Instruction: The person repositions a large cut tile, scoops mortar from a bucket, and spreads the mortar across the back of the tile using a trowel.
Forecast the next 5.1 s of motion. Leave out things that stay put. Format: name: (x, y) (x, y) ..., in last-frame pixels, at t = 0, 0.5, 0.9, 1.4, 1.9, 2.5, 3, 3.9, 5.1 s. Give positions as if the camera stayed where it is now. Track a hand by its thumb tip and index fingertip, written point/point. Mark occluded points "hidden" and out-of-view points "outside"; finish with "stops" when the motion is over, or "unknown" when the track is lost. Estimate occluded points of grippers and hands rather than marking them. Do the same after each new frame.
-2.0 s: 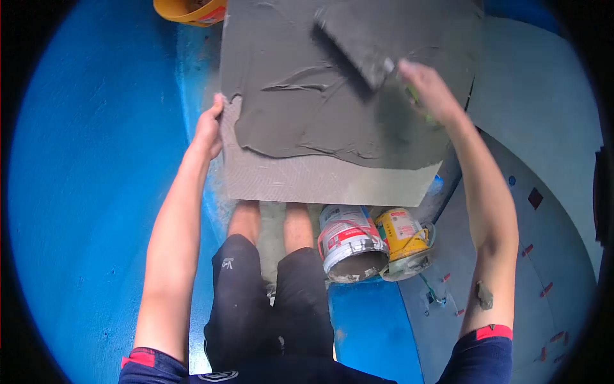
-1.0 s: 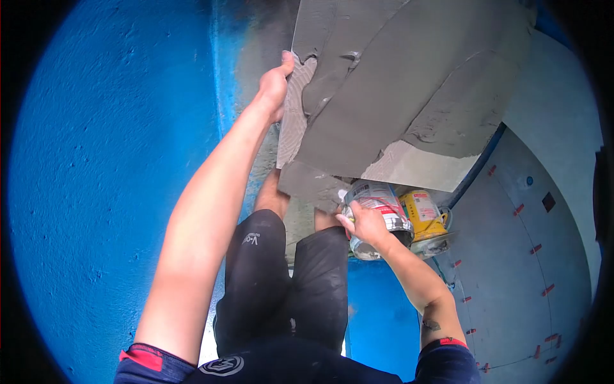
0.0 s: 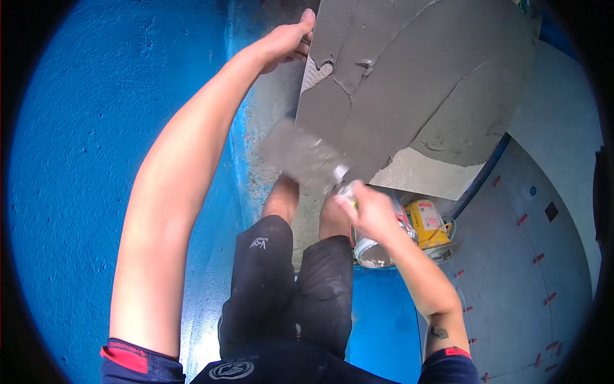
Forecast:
large gray tile with rectangular cutout: (417, 53) (420, 50) (419, 55) (415, 61) (417, 77) (413, 66) (428, 46) (430, 60) (403, 82)
metal trowel with yellow-green handle: (315, 161) (296, 137) (371, 91) (339, 168) (329, 181) (407, 206) (437, 143) (451, 201) (379, 192)
left hand: (312, 12)/(317, 45) (317, 5)/(314, 39) (302, 12)/(327, 39) (307, 16)/(323, 37) (297, 32)/(312, 52) (304, 78)/(323, 95) (310, 75)/(325, 95) (314, 77)/(315, 92) (305, 74)/(309, 89)
right hand: (336, 201)/(354, 197) (317, 166)/(338, 164) (410, 117)/(423, 128) (363, 201)/(380, 195) (339, 219)/(351, 214) (382, 221)/(382, 225) (407, 152)/(407, 163) (432, 217)/(420, 215) (380, 228)/(382, 224)

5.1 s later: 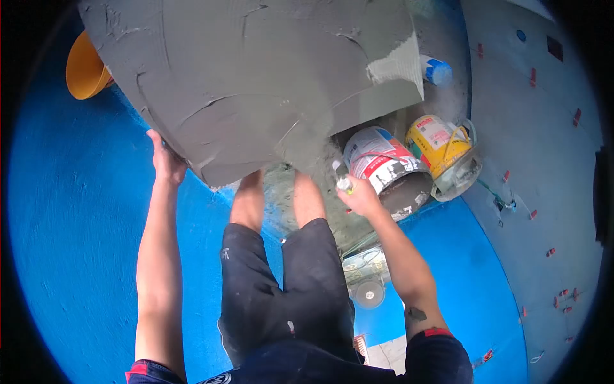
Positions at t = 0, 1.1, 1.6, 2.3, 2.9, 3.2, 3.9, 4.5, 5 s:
large gray tile with rectangular cutout: (245, 43) (242, 20) (244, 16) (243, 17) (236, 18) (238, 15) (243, 12) (250, 7) (244, 2)
metal trowel with yellow-green handle: (317, 152) (389, 97) (439, 89) (408, 84) (326, 48) (391, 5) (431, 170) (400, 211) (439, 109)
right hand: (339, 189)/(345, 182) (388, 136)/(396, 136) (433, 126)/(433, 130) (426, 120)/(414, 127) (330, 90)/(350, 88) (404, 24)/(406, 39) (430, 201)/(419, 204) (380, 236)/(388, 238) (444, 154)/(456, 143)

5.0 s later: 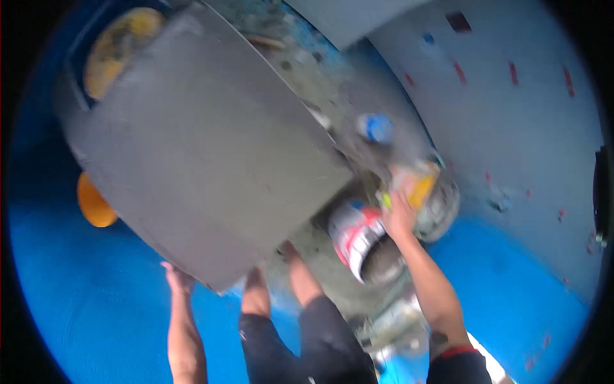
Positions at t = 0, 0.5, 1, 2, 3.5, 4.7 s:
large gray tile with rectangular cutout: (197, 139) (197, 141) (203, 146) (172, 129) (175, 101) (185, 107)
metal trowel with yellow-green handle: (372, 171) (325, 93) (397, 263) (368, 277) stops
left hand: (161, 262)/(179, 250) (161, 263)/(182, 253) (160, 256)/(176, 248) (154, 252)/(163, 244) (112, 55)/(113, 67) (121, 49)/(114, 64)
right hand: (387, 210)/(394, 195) (337, 115)/(342, 99) (392, 299)/(401, 292) (340, 137)/(341, 144) (296, 240)/(279, 244) (344, 231)/(326, 240)

